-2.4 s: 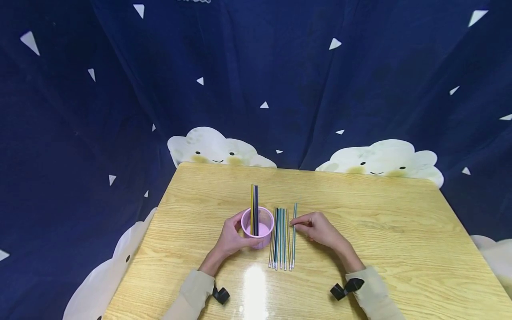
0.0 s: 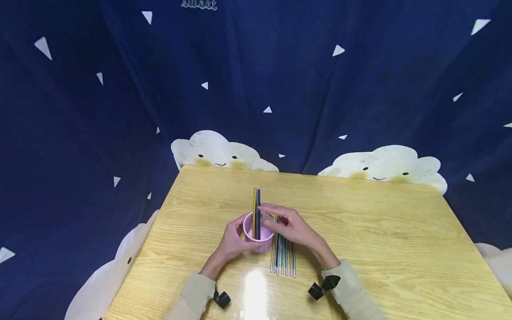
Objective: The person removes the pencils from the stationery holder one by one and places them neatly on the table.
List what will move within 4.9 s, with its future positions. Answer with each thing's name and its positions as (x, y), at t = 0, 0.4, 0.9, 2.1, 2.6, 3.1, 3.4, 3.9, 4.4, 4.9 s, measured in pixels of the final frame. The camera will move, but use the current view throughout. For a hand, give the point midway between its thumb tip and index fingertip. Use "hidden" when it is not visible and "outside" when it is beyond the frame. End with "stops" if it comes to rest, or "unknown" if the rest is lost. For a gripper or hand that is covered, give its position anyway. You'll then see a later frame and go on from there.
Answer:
dark blue pencil: (259, 215) (259, 215) (261, 215) (269, 213) (273, 210) (276, 209) (278, 208) (283, 206) (298, 217) (303, 229)
right hand: (265, 216) (261, 217) (264, 215) (270, 209) (276, 204) (279, 204) (281, 203) (287, 198) (298, 208) (302, 219)

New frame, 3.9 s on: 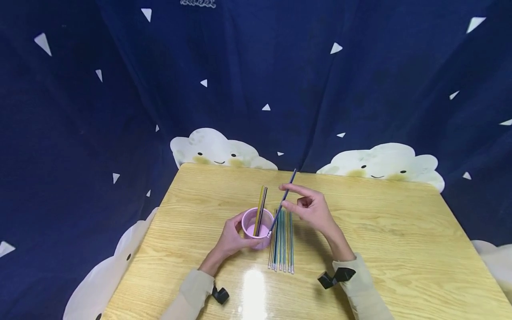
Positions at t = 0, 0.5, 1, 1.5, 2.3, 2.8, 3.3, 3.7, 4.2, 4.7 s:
dark blue pencil: (282, 204) (296, 214) (301, 226) (299, 235) (297, 240) stops
right hand: (285, 196) (297, 205) (301, 216) (299, 221) (298, 228) (298, 227) (296, 221) (290, 220) (280, 218) (269, 215)

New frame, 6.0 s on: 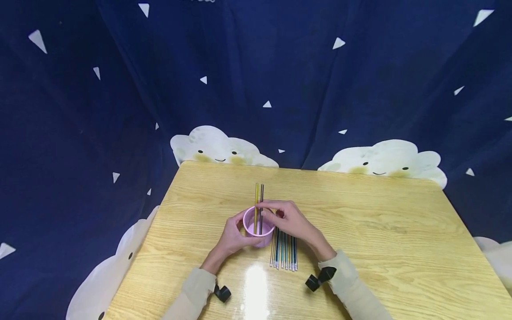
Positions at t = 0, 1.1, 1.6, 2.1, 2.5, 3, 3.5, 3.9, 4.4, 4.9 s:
black and silver striped pencil: (262, 210) (273, 205) (279, 199) (291, 205) (296, 212) (304, 219) (304, 231) (302, 234) (301, 237) (299, 239)
right hand: (262, 210) (275, 202) (283, 195) (295, 198) (299, 203) (304, 211) (302, 223) (300, 224) (300, 229) (300, 229)

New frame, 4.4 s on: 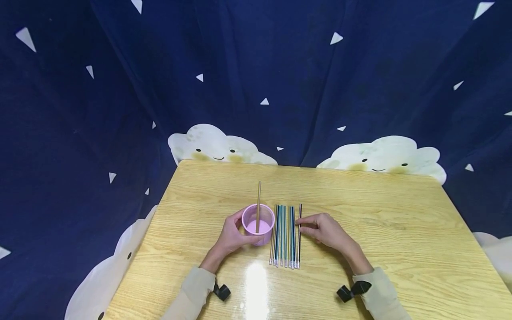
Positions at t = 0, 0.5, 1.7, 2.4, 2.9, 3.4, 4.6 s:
yellow pencil: (258, 206) (258, 206) (258, 206) (256, 207) (259, 207) (263, 205) (276, 195)
right hand: (299, 227) (299, 227) (270, 212) (258, 210) (261, 208) (266, 205) (279, 191)

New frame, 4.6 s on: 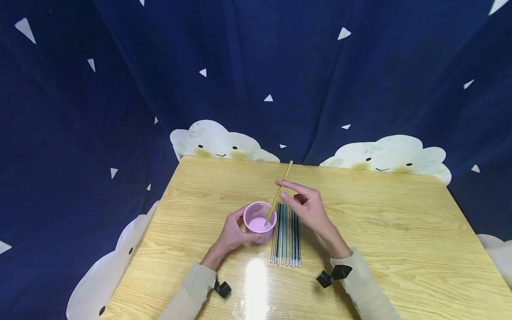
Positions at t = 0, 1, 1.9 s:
yellow pencil: (278, 194) (298, 212) (307, 232)
right hand: (282, 190) (299, 206) (308, 221)

